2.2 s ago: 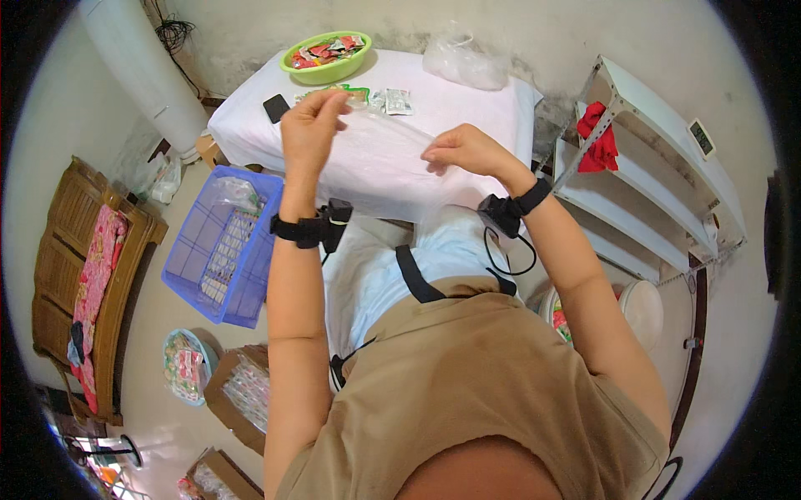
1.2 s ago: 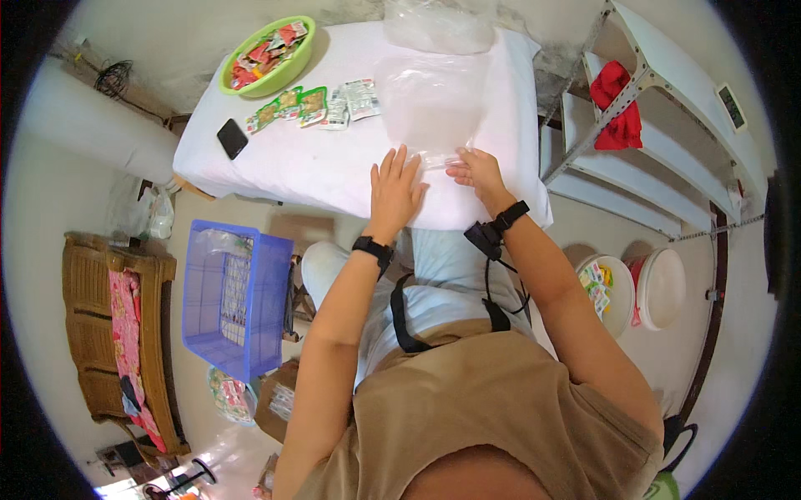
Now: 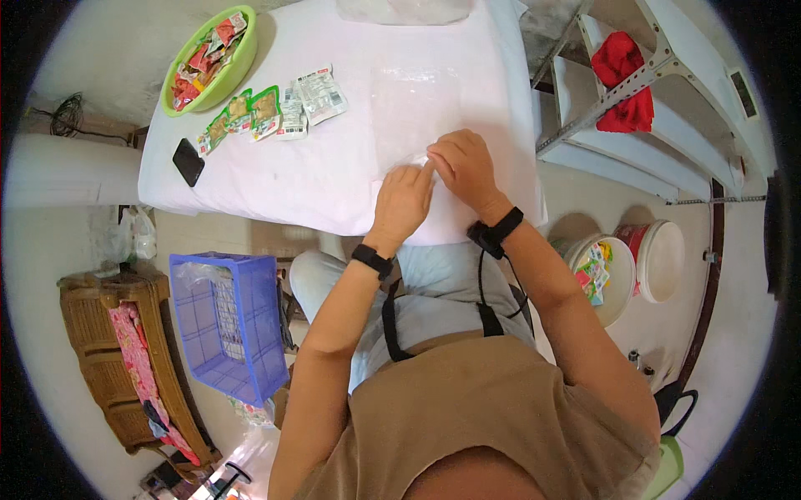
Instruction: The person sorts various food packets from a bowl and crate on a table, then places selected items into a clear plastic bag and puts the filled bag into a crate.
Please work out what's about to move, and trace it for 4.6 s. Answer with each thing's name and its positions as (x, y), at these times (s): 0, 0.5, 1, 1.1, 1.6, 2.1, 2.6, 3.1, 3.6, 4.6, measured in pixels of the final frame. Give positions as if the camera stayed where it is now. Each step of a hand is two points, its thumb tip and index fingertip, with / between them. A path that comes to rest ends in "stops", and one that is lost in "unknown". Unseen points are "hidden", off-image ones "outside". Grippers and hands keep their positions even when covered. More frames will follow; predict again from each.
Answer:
clear plastic bag: (417, 117) (410, 96) (407, 107) stops
white food packet: (320, 95) (320, 95) (320, 95) (320, 95) (319, 94) (326, 97) (403, 218) (412, 154) (425, 137) (428, 108)
left hand: (430, 186)/(430, 166) (428, 147)/(432, 105) (434, 168)/(449, 150) (433, 182)/(447, 162) (325, 116)/(304, 119) (323, 108)/(322, 104) (371, 234)/(378, 221) (390, 170)/(395, 163) (392, 171)/(385, 149) (433, 174)/(428, 151)
right hand: (432, 157)/(434, 151) (452, 138)/(450, 122) (452, 145)/(450, 138) (453, 145)/(451, 134) (451, 147)/(455, 143) (448, 150)/(450, 146) (442, 150)/(444, 143) (441, 153)/(439, 139) (428, 176)/(431, 143) (443, 148)/(449, 123)

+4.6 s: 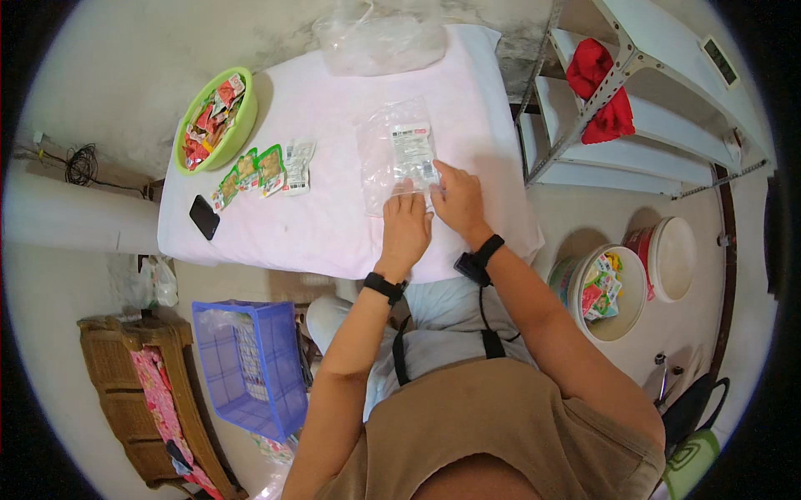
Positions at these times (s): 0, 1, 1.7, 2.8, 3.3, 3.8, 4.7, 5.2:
white food packet: (414, 155) (414, 121) (408, 127) stops
white food packet: (298, 167) (298, 167) (299, 166) (375, 205) (459, 221) (461, 244) (466, 230) (449, 213)
left hand: (429, 215)/(422, 194) (432, 181)/(420, 152) (319, 193)/(295, 183) (380, 257)/(370, 238) (405, 231)/(393, 212) (403, 209)/(399, 195) (415, 212)/(400, 195) (406, 199)/(405, 194)
right hand: (436, 189)/(438, 165) (443, 186)/(438, 167) (465, 173)/(458, 160) (376, 256)/(377, 216) (474, 245)/(469, 221) (477, 246)/(471, 236) (480, 245)/(476, 230) (463, 228)/(459, 218)

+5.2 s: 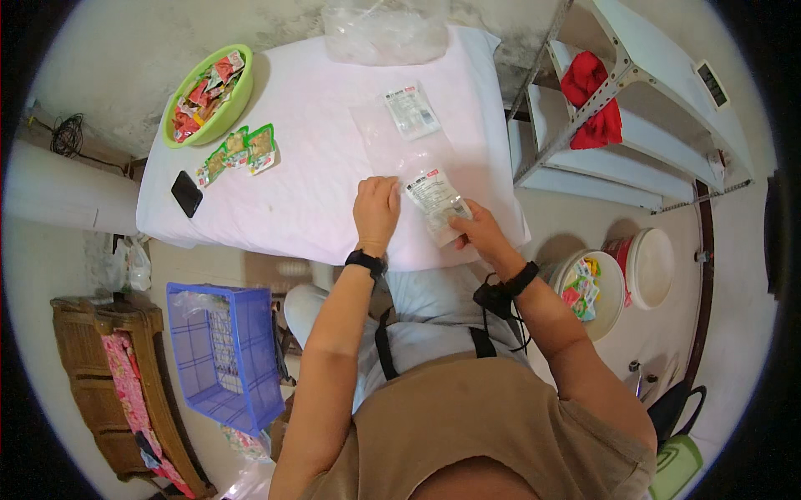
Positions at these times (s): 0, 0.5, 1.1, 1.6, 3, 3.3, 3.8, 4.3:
clear plastic bag: (403, 137) (396, 138) (400, 139) (400, 137) (402, 156) (404, 158) (403, 158) (408, 151)
white food packet: (438, 204) (395, 152) (379, 135) (375, 124) (378, 137) stops
green food packet: (262, 149) (262, 149) (262, 149) (262, 149) (262, 149) (259, 148) (274, 153) (281, 152)
left hand: (396, 187)/(395, 182) (397, 190)/(401, 180) (400, 192)/(400, 184) (399, 193)/(399, 185) (298, 179)/(285, 162) (273, 167)/(264, 146) (290, 176)/(286, 160) (298, 174)/(286, 150)
right hand: (451, 219)/(447, 210) (409, 170)/(406, 165) (410, 164)/(402, 153) (394, 168)/(388, 152) (462, 185)/(462, 181) (458, 190)/(460, 182) (453, 193)/(456, 183) (458, 190)/(461, 182)

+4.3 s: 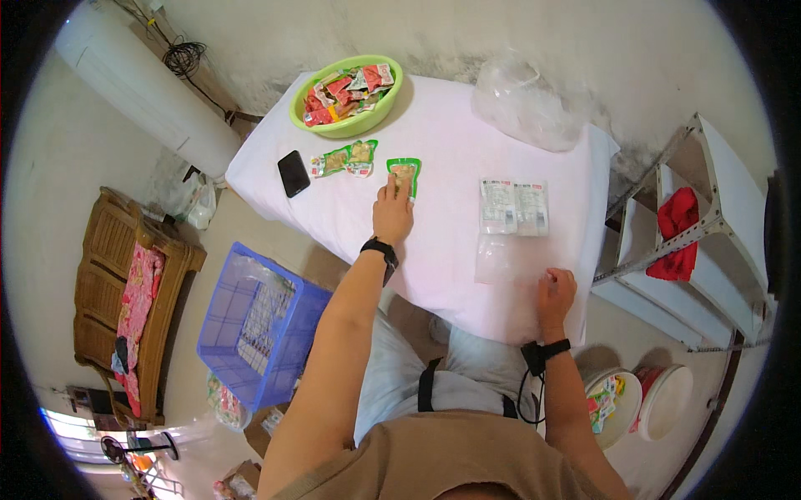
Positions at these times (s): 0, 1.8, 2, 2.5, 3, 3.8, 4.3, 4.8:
yellow food packet: hidden (337, 107) (336, 109) (334, 114) (391, 133) (443, 168) stops
yellow food packet: hidden hidden hidden hidden hidden hidden (371, 90) (387, 134)
left hand: (409, 205)/(407, 180) (342, 112)/(330, 119) (340, 106)/(329, 86) (318, 125)/(312, 119) (359, 134)/(366, 137) (371, 101)/(367, 100) (360, 83)/(359, 85) (353, 116)/(356, 121)
right hand: (544, 279)/(549, 273) (549, 293)/(550, 284) (544, 289)/(547, 283) (543, 291)/(545, 283) (544, 292)/(549, 283) (545, 296)/(548, 288) (545, 290)/(548, 285) (540, 288)/(544, 281)

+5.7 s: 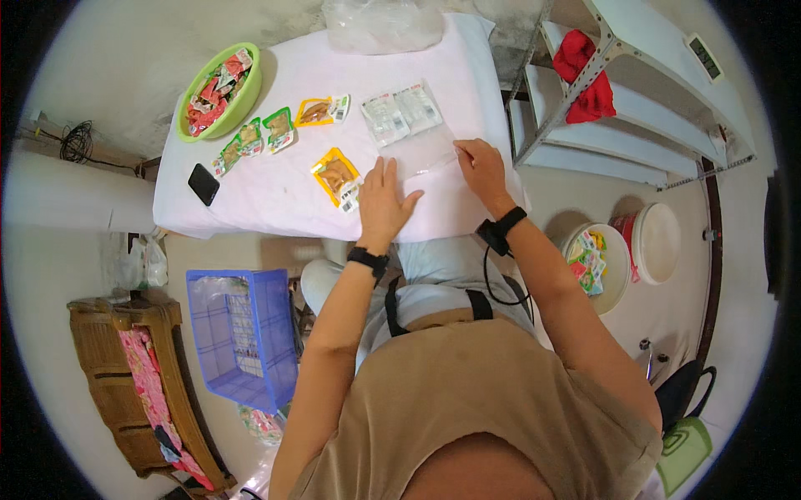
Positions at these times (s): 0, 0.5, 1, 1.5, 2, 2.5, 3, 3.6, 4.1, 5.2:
yellow food packet: (338, 179) (338, 179) (341, 172) (351, 186) (352, 197) (358, 226) (372, 215) (390, 207) (433, 201) (439, 169)
left hand: (417, 193)/(393, 160) (399, 188)/(400, 171) (382, 190)/(359, 167) (393, 206)/(364, 181) (383, 206)/(356, 183) (331, 205)/(334, 195) (333, 195)/(342, 191) (363, 193)/(363, 187) (391, 180)/(398, 177) (418, 167)/(419, 157)
right hand: (458, 154)/(457, 146) (462, 165)/(462, 160) (439, 188)/(436, 179) (387, 183)/(387, 165) (368, 183)/(367, 179) (372, 211)/(362, 202) (395, 209)/(388, 202) (415, 198)/(409, 186) (448, 207)/(442, 195) (450, 181)/(446, 168)

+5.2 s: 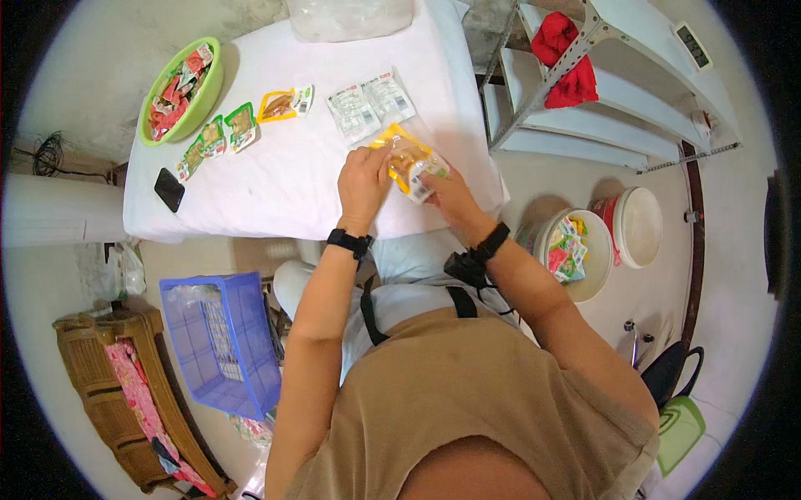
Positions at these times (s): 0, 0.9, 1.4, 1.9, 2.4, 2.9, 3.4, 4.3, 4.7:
yellow food packet: (409, 161) (382, 115) (377, 102) (385, 94) (381, 95) (400, 147) (374, 238) (448, 192) (431, 187)
left hand: (387, 160)/(388, 149) (389, 164)/(390, 151) (389, 161)/(390, 151) (396, 163)/(398, 153) (392, 163)/(394, 154) (373, 152)/(373, 146) (353, 214)/(376, 204) (403, 176)/(388, 156) (388, 162)/(389, 154)
right hand: (422, 174)/(417, 159) (396, 160)/(391, 151) (398, 130)/(395, 118) (400, 127)/(406, 108) (404, 130)/(402, 116) (433, 177)/(416, 160) (396, 306)/(393, 290) (473, 200)/(467, 187) (453, 190)/(449, 178)

